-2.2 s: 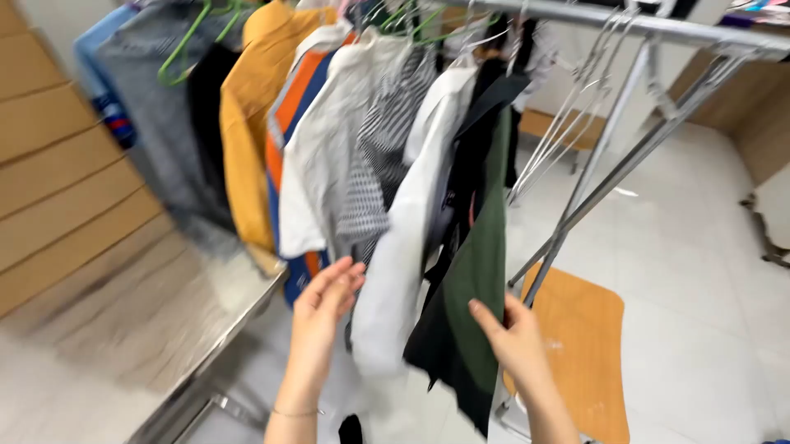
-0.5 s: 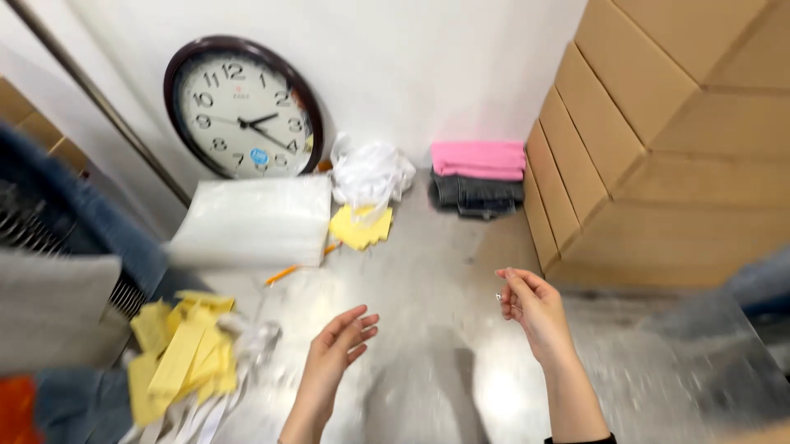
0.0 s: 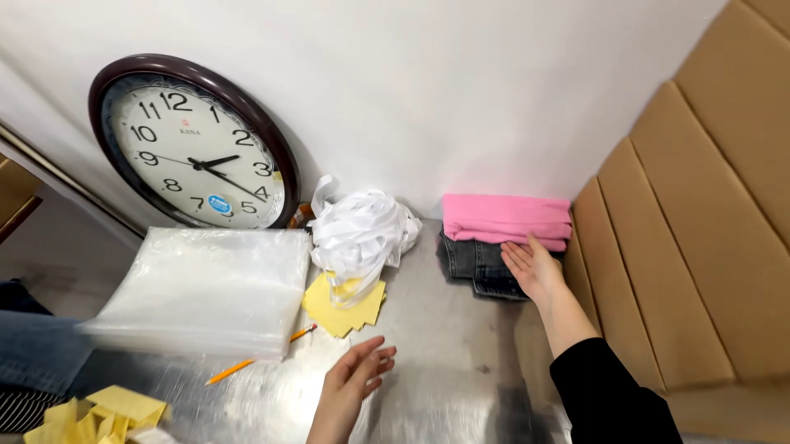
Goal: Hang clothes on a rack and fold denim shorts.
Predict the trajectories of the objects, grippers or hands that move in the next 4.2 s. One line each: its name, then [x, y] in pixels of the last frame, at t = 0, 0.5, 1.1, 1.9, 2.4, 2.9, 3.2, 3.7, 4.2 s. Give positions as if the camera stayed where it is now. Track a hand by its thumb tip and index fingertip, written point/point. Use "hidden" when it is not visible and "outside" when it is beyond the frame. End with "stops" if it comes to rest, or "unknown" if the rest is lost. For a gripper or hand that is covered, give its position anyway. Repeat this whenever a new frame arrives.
pink T-shirt: [506, 220] [502, 251] outside hidden hidden hidden hidden hidden hidden
left hand: [374, 352]/[385, 341] [394, 376]/[399, 363] outside unknown
right hand: [529, 234]/[518, 243] [527, 249]/[530, 260] outside unknown

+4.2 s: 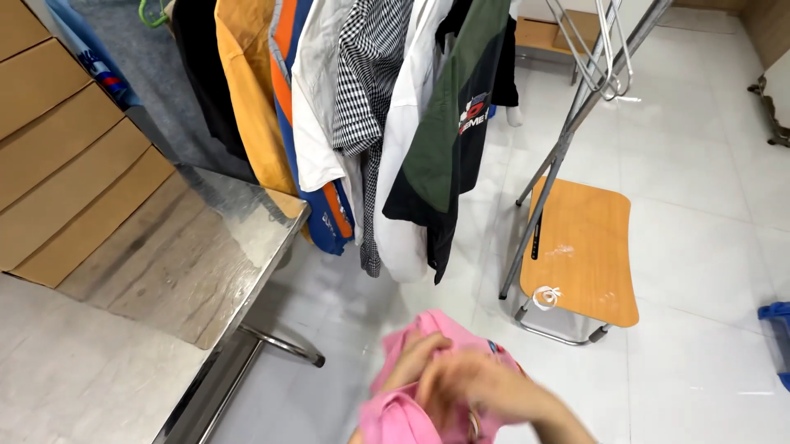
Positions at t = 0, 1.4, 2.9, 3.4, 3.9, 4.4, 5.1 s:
pink T-shirt: [426, 370] [488, 344] [483, 90] [508, 156] [488, 221] [339, 378] outside
silver wire hanger: hidden hidden [592, 1] [588, 17] [552, 76] [473, 275] [417, 333]
left hand: [452, 347]/[438, 348] [465, 262]/[480, 252] [467, 33]/[482, 17] [448, 108]/[460, 76] [408, 165]/[417, 118] [217, 336]/[224, 263] [373, 366]/[382, 299]
right hand: [450, 387]/[423, 397] [528, 296]/[529, 268] [594, 16]/[603, 33] [591, 67]/[613, 78] [613, 121]/[578, 94] [583, 291]/[519, 244] [487, 365]/[420, 316]

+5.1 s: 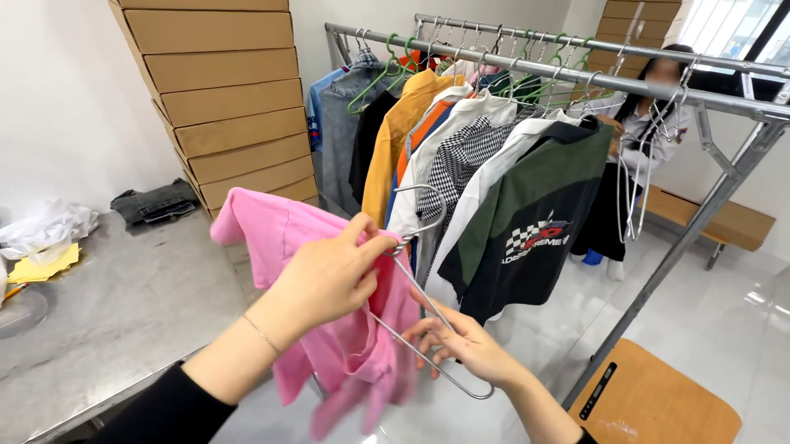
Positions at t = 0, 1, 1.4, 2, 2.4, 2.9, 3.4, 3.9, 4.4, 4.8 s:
pink T-shirt: [323, 302] [341, 383] [353, 407] [402, 434] [411, 443] [437, 418] [417, 431] [435, 398] [481, 306] [528, 280]
silver wire hanger: [401, 290] [385, 311] [387, 352] [436, 393] [405, 372] [402, 357] [442, 373] [429, 355] [512, 286] [570, 269]
left hand: [367, 276]/[388, 242] [318, 299]/[292, 312] [317, 343]/[296, 346] [360, 364]/[359, 373] [320, 355]/[326, 363] [321, 355]/[329, 359] [372, 356]/[375, 361] [399, 347]/[402, 352] [459, 281]/[459, 286] [461, 272]/[450, 243]
right hand: [431, 324]/[410, 290] [479, 392]/[484, 373] [497, 393]/[505, 393] [489, 409]/[489, 411] [548, 398]/[532, 392] [571, 375]/[548, 348] [514, 390]/[500, 380] [525, 390]/[512, 380] [521, 311]/[516, 315] [574, 289]/[575, 291]

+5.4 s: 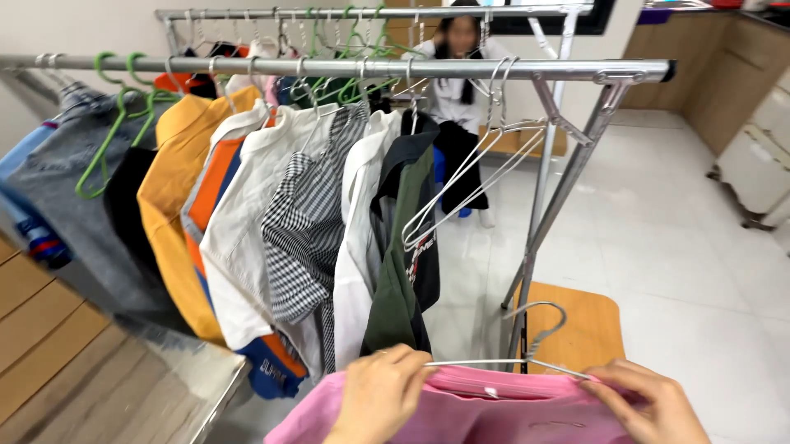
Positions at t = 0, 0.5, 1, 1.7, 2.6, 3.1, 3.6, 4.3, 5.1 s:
pink T-shirt: [481, 409] [531, 414] [416, 339] [434, 256] [442, 310] [445, 292] stops
silver wire hanger: [525, 364] [617, 388] [418, 289] [407, 125] [428, 150] stops
left hand: [435, 369]/[430, 370] [441, 281]/[409, 246] [421, 306]/[406, 261] [416, 230]/[430, 219] [327, 366]/[337, 337] outside outside unknown
right hand: [588, 388]/[579, 386] outside [424, 344]/[429, 330] [426, 171]/[434, 174] [435, 373]/[451, 399] outside outside outside outside

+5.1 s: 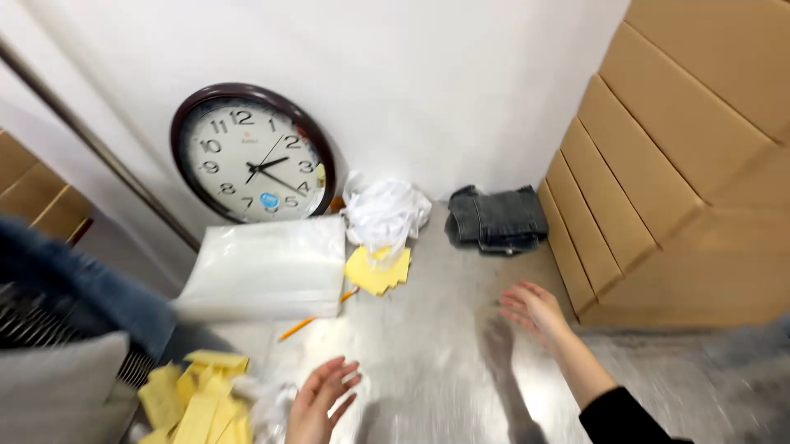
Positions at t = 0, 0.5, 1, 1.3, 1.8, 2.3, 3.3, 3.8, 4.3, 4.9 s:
dark gray denim shorts: [496, 218] [497, 210] [504, 311] outside outside hidden hidden hidden hidden hidden
right hand: [513, 286]/[519, 283] [497, 200]/[496, 233] [534, 305]/[513, 309] outside/[587, 433] outside unknown

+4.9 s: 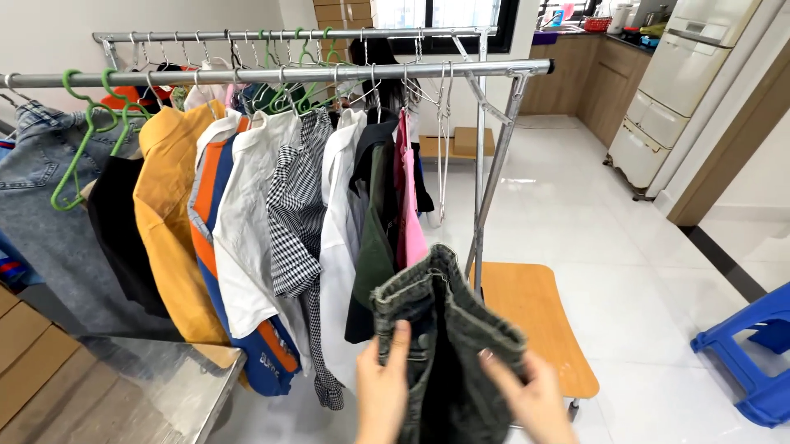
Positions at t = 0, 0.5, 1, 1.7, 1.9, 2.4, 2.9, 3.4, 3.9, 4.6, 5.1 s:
dark gray denim shorts: [444, 352] [422, 341] [425, 270] [451, 267] [458, 291] [494, 318] [544, 331] [585, 311] [570, 338] [540, 423] [593, 397]
silver wire hanger: hidden hidden [447, 127] [460, 140] [484, 178] [497, 261] [533, 276] [611, 211] [678, 200] [570, 323] [616, 303]
left hand: [403, 324]/[415, 326] [385, 318]/[382, 310] [413, 269]/[400, 267] [444, 265]/[433, 265] [440, 285]/[434, 296] [509, 309]/[498, 300] [540, 337]/[520, 330] [477, 371]/[459, 372] [490, 286]/[475, 281] [451, 300]/[453, 303] [510, 276]/[520, 277]
right hand: [485, 359]/[480, 350] [517, 253]/[519, 238] [436, 143]/[445, 144] [470, 140]/[475, 140] [480, 164]/[483, 169] [532, 301]/[536, 295] [586, 305]/[594, 298] [650, 249]/[662, 242] [713, 229]/[683, 196] [618, 313]/[567, 298] [644, 283]/[598, 280]

